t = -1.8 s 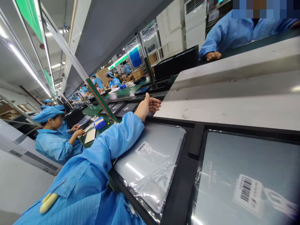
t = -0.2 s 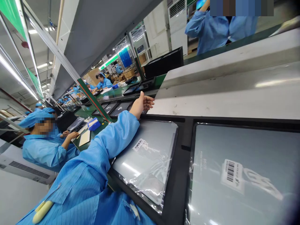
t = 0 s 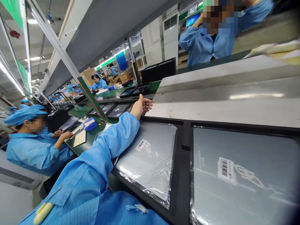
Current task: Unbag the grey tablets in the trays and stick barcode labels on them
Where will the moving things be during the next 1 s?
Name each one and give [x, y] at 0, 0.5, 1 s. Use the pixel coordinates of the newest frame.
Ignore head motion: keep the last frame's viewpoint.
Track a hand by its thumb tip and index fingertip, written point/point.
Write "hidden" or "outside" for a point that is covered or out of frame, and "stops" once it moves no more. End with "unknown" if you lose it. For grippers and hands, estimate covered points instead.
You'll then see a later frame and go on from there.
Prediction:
left hand: [140, 94]/[151, 103] [130, 114]/[132, 117] [132, 119]/[133, 118]

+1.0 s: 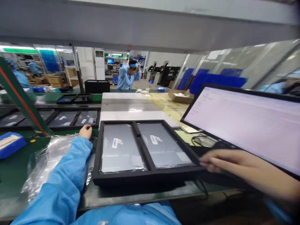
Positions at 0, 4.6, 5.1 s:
black foam tray with two tablets: [75, 118] [145, 152] [145, 149]
right hand: [205, 153]/[199, 159] [178, 132]/[176, 128] [176, 132]/[172, 126]

